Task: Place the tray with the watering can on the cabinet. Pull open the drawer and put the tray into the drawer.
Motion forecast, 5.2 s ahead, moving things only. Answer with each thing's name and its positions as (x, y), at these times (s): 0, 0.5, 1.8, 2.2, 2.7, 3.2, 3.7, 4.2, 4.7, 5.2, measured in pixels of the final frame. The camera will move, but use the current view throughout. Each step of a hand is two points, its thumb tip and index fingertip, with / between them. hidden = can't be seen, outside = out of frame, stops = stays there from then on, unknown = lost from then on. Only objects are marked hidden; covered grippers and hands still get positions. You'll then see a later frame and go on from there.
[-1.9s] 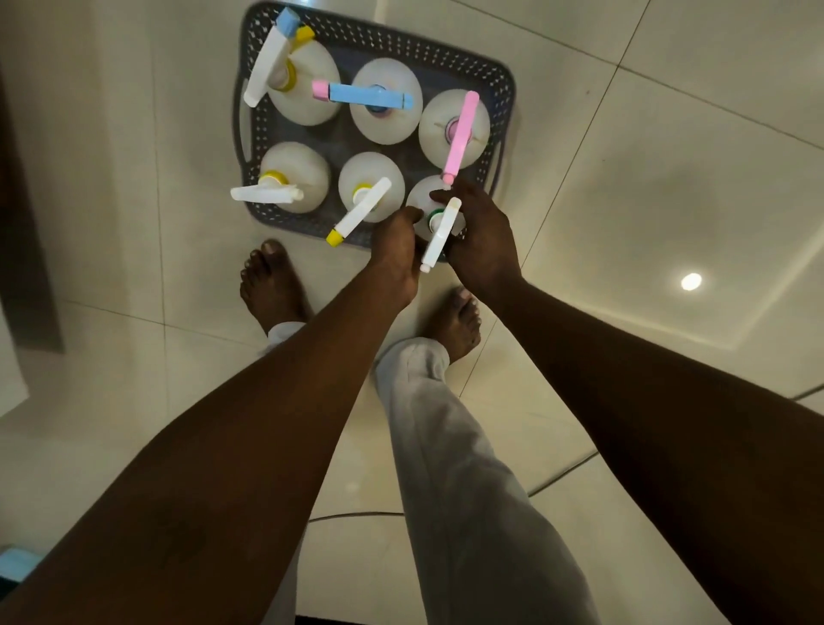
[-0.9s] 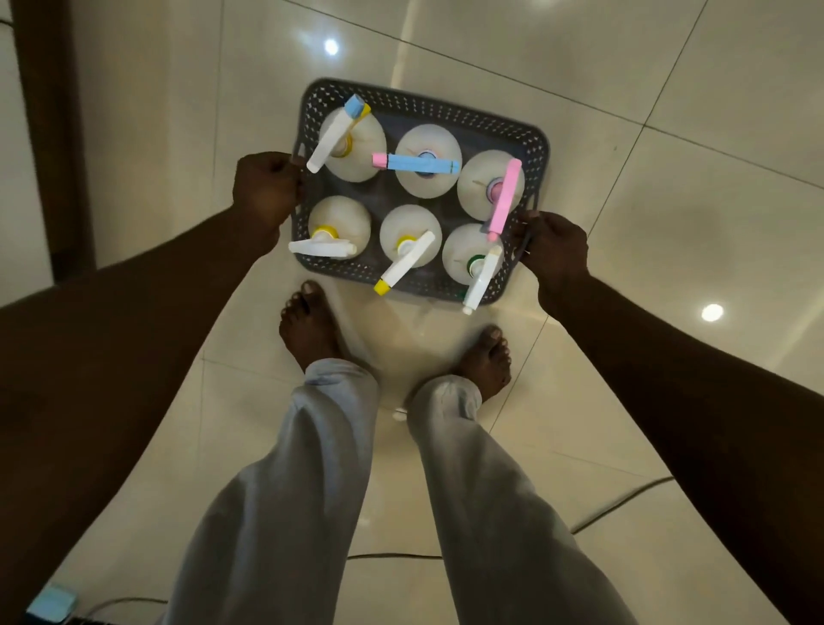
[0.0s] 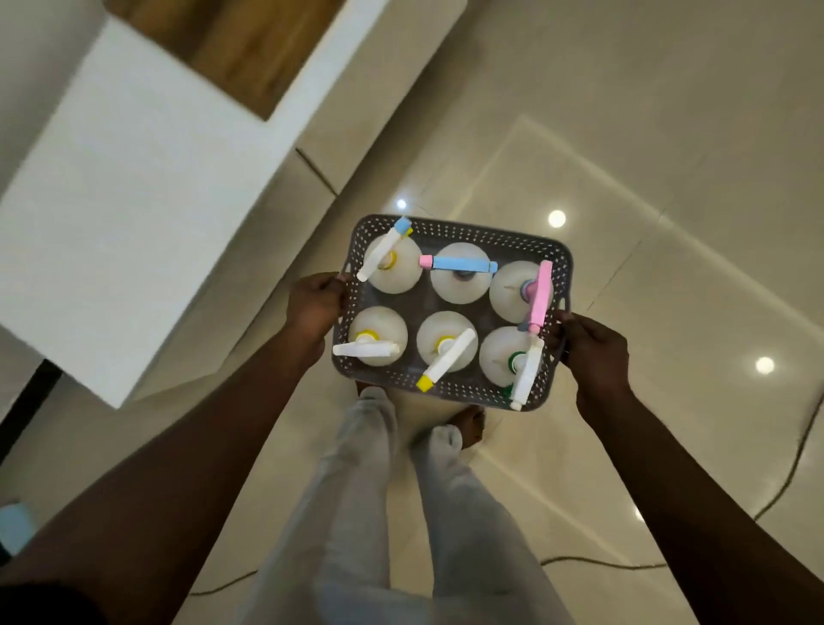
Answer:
grey perforated tray with six spray bottles: (452, 311) (269, 291) (85, 207) (96, 210) (106, 215) stops
white cabinet drawer: (238, 283) (238, 283) (238, 283) (238, 283) (238, 283) (238, 283) (238, 283) (253, 292) (260, 284) (283, 300)
left hand: (340, 280)/(355, 288) (122, 305)/(144, 319) (24, 296)/outside (35, 294)/(34, 276) (29, 299)/(32, 290) (68, 412)/(75, 408) (112, 419)/(112, 427) (144, 405)/(127, 388) (148, 403)/(145, 399) (192, 444)/(196, 443)
right hand: (564, 319)/(551, 322) (414, 223)/(393, 243) (132, 115)/(123, 117) (133, 126)/(108, 122) (135, 126)/(142, 123) (255, 178)/(266, 173) (274, 195)/(283, 185) (276, 168)/(283, 165) (289, 168)/(291, 159) (353, 216)/(359, 194)

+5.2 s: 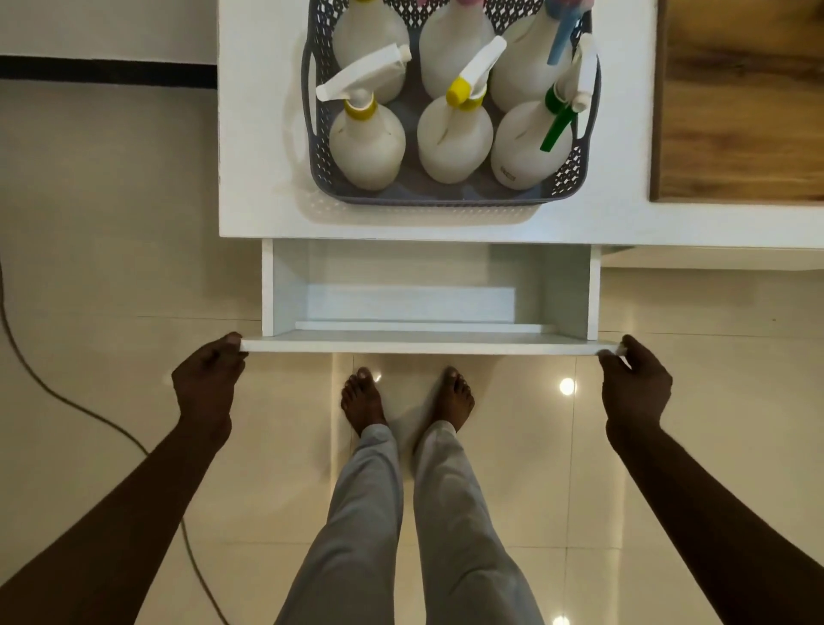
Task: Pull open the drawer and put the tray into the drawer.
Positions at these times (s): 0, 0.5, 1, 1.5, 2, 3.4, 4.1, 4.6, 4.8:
grey perforated tray with six spray bottles: (451, 99) (451, 99) (451, 99) (451, 99) (451, 94) (445, 340) (432, 308) (434, 299) (438, 295)
white cabinet drawer: (431, 299) (429, 338) (429, 355) (428, 363) stops
left hand: (237, 343)/(235, 338) (236, 422)/(232, 410) (238, 452)/(234, 437) (222, 108)/(223, 85) (312, 92)/(315, 83) (304, 354)/(318, 339) (341, 324)/(341, 320) stops
right hand: (603, 352)/(625, 337) (601, 425)/(621, 411) (599, 449)/(620, 440) (665, 175)/(668, 161) (599, 97)/(586, 90) (567, 361)/(558, 345) (517, 335)/(514, 326) (512, 328)/(509, 320) (511, 326)/(509, 318)

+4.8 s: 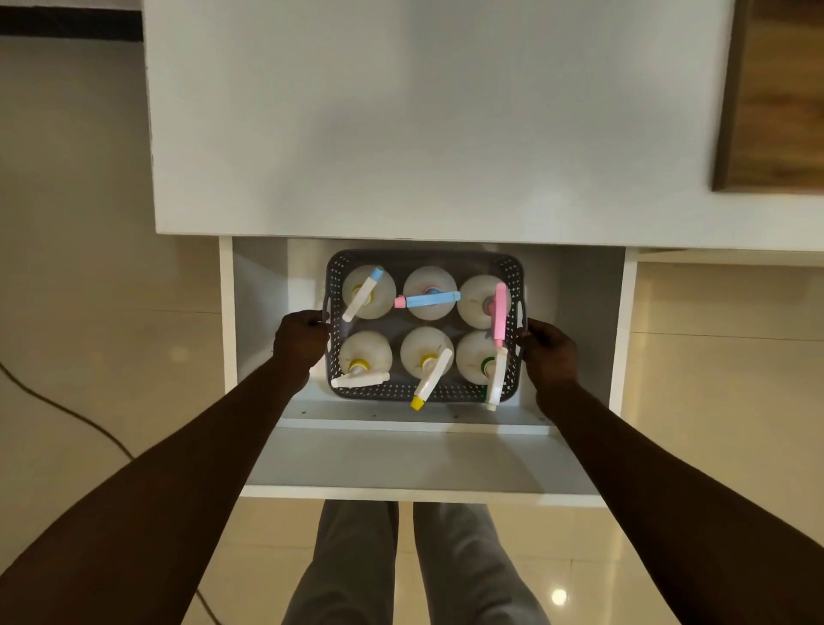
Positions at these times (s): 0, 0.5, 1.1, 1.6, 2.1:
white cabinet drawer: (426, 374) (426, 374) (425, 372) (428, 342) (423, 292)
left hand: (324, 331)/(332, 320) (318, 335)/(315, 316) (202, 495)/(187, 477) (198, 433)/(213, 425) (145, 310)/(173, 313)
right hand: (523, 335)/(521, 324) (528, 348)/(536, 328) (633, 501)/(619, 505) (642, 446)/(625, 441) (647, 332)/(648, 329)

